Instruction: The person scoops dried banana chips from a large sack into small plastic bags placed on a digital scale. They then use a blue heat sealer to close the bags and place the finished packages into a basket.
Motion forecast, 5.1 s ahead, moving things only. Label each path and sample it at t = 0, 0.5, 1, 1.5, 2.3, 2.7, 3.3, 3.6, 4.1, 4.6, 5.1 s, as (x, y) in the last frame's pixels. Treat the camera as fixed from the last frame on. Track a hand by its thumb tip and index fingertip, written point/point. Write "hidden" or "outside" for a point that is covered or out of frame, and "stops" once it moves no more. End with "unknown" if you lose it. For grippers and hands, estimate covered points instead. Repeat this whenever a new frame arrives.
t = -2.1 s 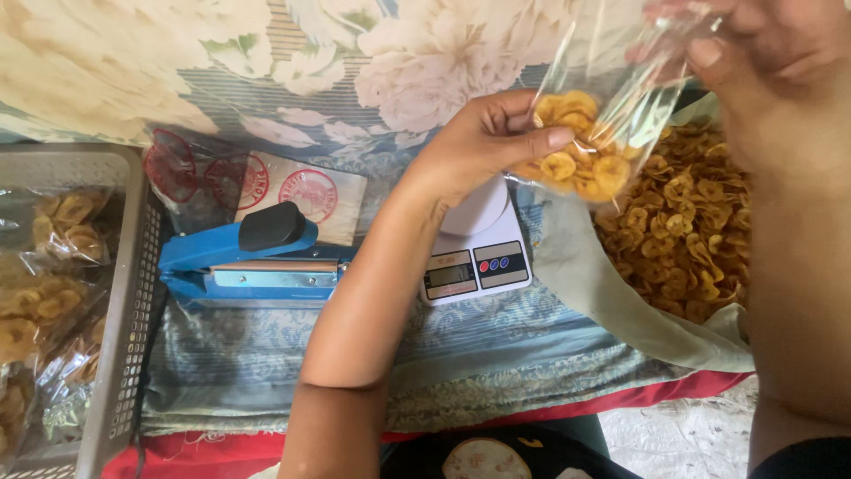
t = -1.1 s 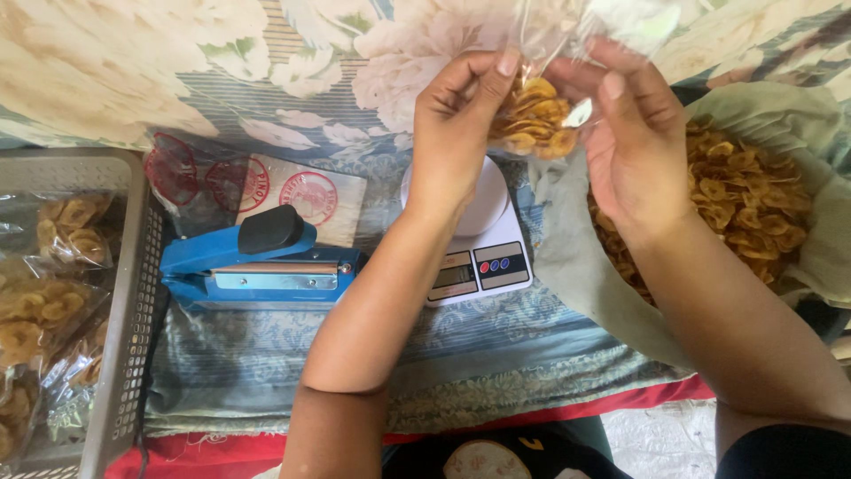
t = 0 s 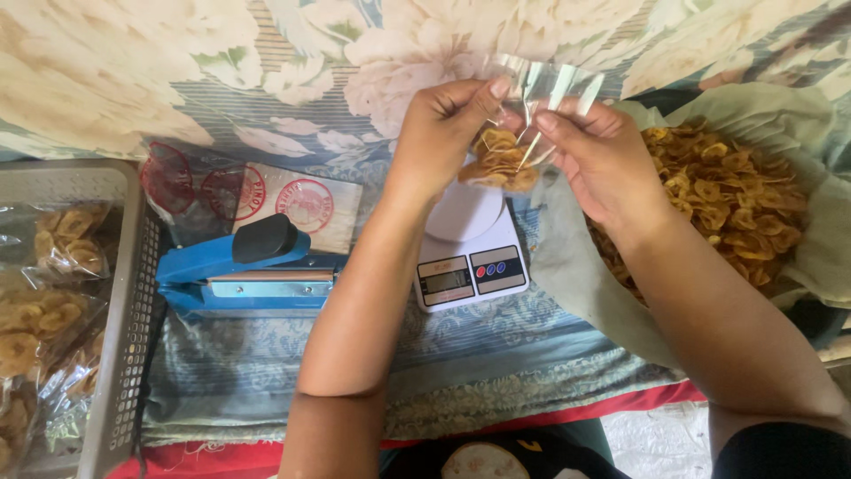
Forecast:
clear bag filled with banana chips: (512, 144) (511, 138) (336, 185) (248, 283) (226, 301) (230, 303) (226, 248) (233, 243) (240, 242) (246, 241) (247, 238)
left hand: (501, 88)/(514, 107) (480, 77)/(491, 78) (364, 288)/(341, 249) (225, 315)/(203, 287) (260, 318)/(226, 305) (268, 316)/(209, 300) (266, 314)/(207, 296) (266, 315)/(210, 295) (266, 316)/(207, 298) (206, 328)/(197, 314) (217, 325)/(186, 315)
right hand: (550, 115)/(541, 109) (565, 87)/(549, 79) (339, 144)/(323, 137) (283, 294)/(237, 286) (260, 291)/(205, 275) (264, 292)/(214, 277) (254, 279)/(216, 256) (275, 280)/(240, 256) (280, 284)/(242, 265) (293, 279)/(260, 264) (296, 277)/(262, 261)

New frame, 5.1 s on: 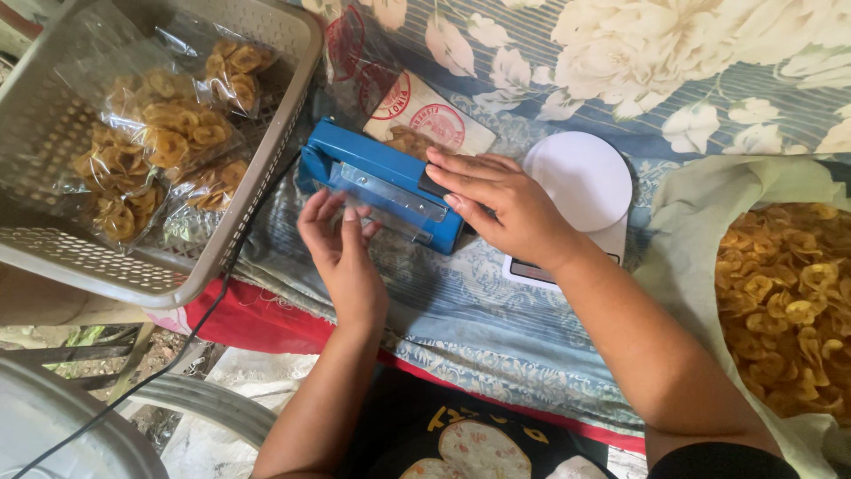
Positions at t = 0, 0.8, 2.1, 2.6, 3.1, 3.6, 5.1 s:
clear bag filled with banana chips: (408, 144) (404, 142) (389, 138) (391, 141) (394, 143) (395, 144) (419, 176)
blue heat sealer: (383, 181) (377, 179) (369, 174) (370, 175) (368, 174) (371, 175) (374, 163)
left hand: (351, 215)/(327, 193) (381, 213)/(364, 192) (382, 199)/(363, 182) (362, 199)/(322, 182) (375, 193)/(388, 204) (380, 197)/(389, 212) (403, 186)/(412, 201)
right hand: (450, 203)/(428, 174) (448, 203)/(425, 169) (427, 192)/(398, 158) (432, 196)/(406, 163) (433, 199)/(412, 165) (436, 201)/(415, 167) (457, 172)/(449, 100)

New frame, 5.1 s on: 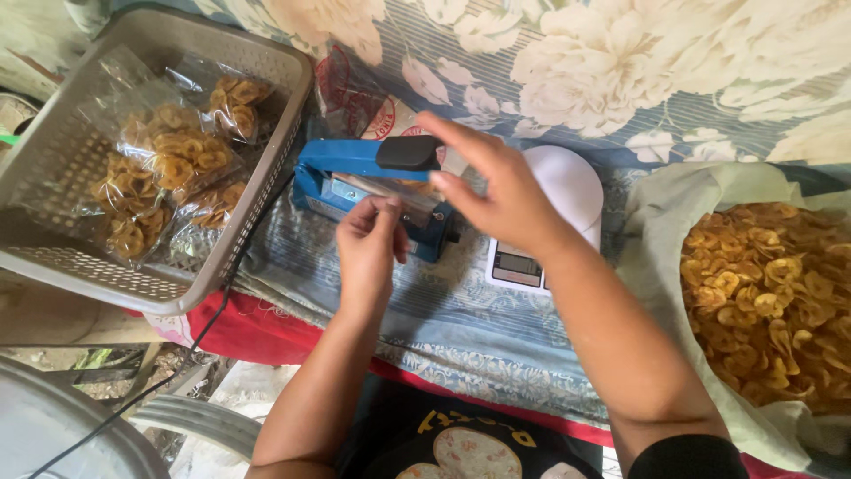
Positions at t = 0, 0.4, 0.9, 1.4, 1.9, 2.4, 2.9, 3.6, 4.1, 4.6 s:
clear bag filled with banana chips: (410, 189) (591, 183) (576, 186) (574, 189) (575, 193) (575, 197) (576, 201) (394, 191) (395, 179) (386, 155)
left hand: (394, 198)/(403, 212) (608, 153)/(600, 172) (581, 181)/(593, 161) (579, 180)/(591, 164) (579, 188)/(593, 165) (581, 188)/(593, 171) (580, 192)/(587, 174) (359, 215)/(356, 197) (378, 223)/(358, 201) (381, 220)/(361, 202)
right hand: (438, 183)/(429, 121) (548, 215)/(568, 202) (591, 188)/(581, 166) (588, 190)/(575, 170) (595, 194)/(583, 177) (590, 193)/(583, 180) (625, 167)/(616, 157) (400, 234)/(371, 204) (442, 160)/(421, 126) (419, 194)/(395, 166)

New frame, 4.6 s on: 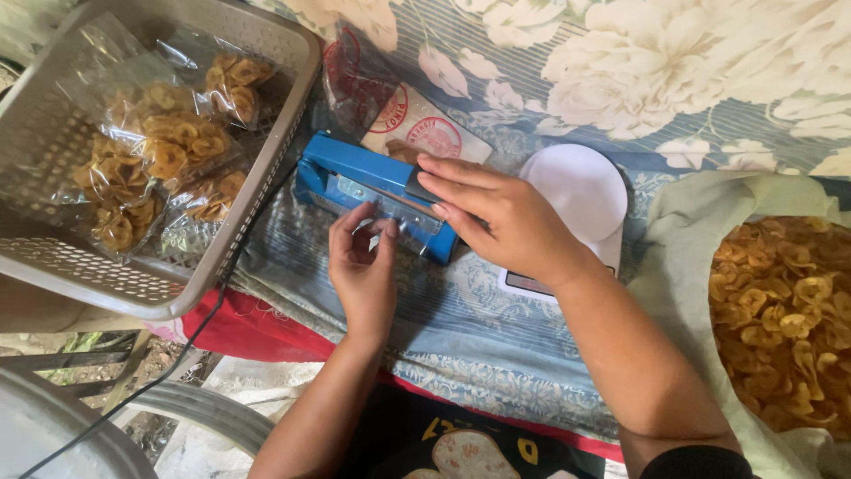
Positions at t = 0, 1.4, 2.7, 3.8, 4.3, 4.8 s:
clear bag filled with banana chips: (402, 157) (415, 161) (419, 165) (424, 159) (570, 221) (596, 230)
left hand: (394, 228)/(372, 207) (393, 228)/(371, 205) (372, 221)/(382, 231) (397, 214)/(405, 227) (592, 197)/(595, 206) (622, 219)/(631, 188)
right hand: (443, 208)/(418, 177) (453, 218)/(431, 190) (451, 220)/(437, 196) (462, 212)/(447, 183) (561, 253)/(567, 184) (623, 228)/(612, 202)

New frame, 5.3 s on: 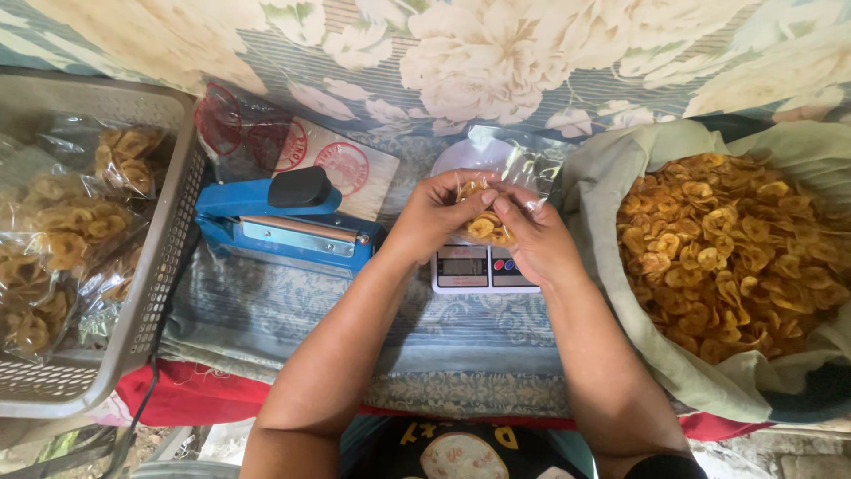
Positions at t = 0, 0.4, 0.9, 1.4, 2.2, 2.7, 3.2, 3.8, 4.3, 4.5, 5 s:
clear bag filled with banana chips: (492, 202) (493, 203) (111, 150) (119, 240) stops
small clear plastic bag: hidden hidden hidden hidden (536, 147) (585, 163) (578, 129) (562, 132) (610, 134) (631, 138) (603, 162)
left hand: (488, 197)/(497, 182) (487, 197)/(496, 184) (36, 130)/(49, 121) (409, 222)/(404, 188) (480, 167)/(482, 172) (588, 156)/(586, 164) (598, 135)/(560, 157) (585, 137)/(541, 159) (589, 150)/(604, 131) (596, 163)/(632, 133) (566, 186)/(603, 146)
right hand: (502, 203)/(488, 188) (501, 205)/(487, 191) (474, 200)/(466, 191) (412, 170)/(428, 126) (593, 155)/(634, 100) (559, 184)/(580, 140) (570, 182)/(591, 115) (568, 164)/(584, 109) (639, 146)/(650, 116) (664, 150)/(654, 121) (685, 253)/(691, 241)

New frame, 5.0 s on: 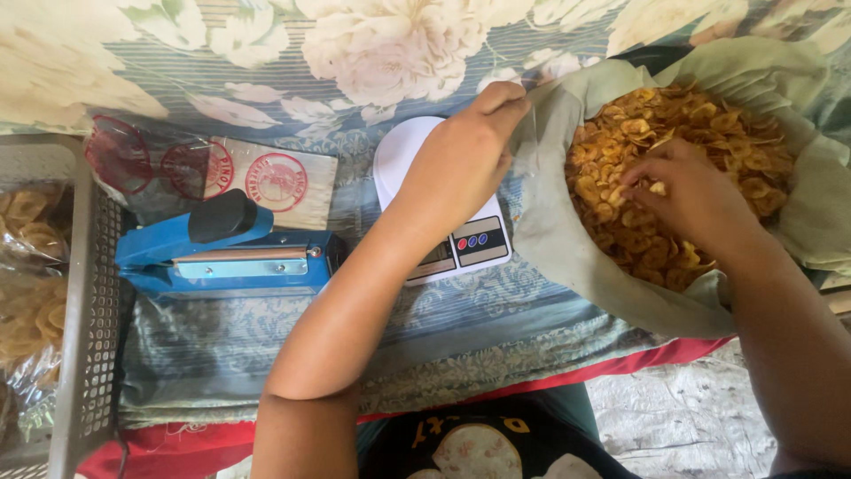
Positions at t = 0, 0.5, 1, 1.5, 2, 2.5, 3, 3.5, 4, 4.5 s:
small clear plastic bag: (529, 122) (528, 117) (504, 97) (487, 106) (479, 126) (496, 120) (464, 113) (486, 127) (487, 118) (464, 111)
pinch of banana chips: (657, 189) (531, 136) (507, 98) (471, 109) hidden hidden hidden hidden hidden hidden
pinch of banana chips: hidden hidden hidden hidden hidden (506, 109) (463, 130) hidden hidden hidden
pinch of banana chips: hidden hidden hidden hidden hidden hidden hidden (604, 208) (521, 113) hidden
left hand: (499, 153)/(525, 106) (503, 148)/(527, 113) (471, 119)/(499, 97) (454, 109)/(469, 56) (449, 119)/(462, 76) (470, 137)/(482, 97) (434, 112)/(447, 66) (471, 143)/(473, 100) (468, 135)/(474, 92) (446, 112)/(457, 71)
right hand: (625, 196)/(629, 184) (544, 142)/(551, 125) (531, 94)/(514, 73) (529, 86)/(502, 74) (594, 196)/(591, 183) (512, 113)/(504, 89) (620, 183)/(610, 170) (609, 209)/(610, 198) (532, 106)/(545, 95) (478, 152)/(498, 134)

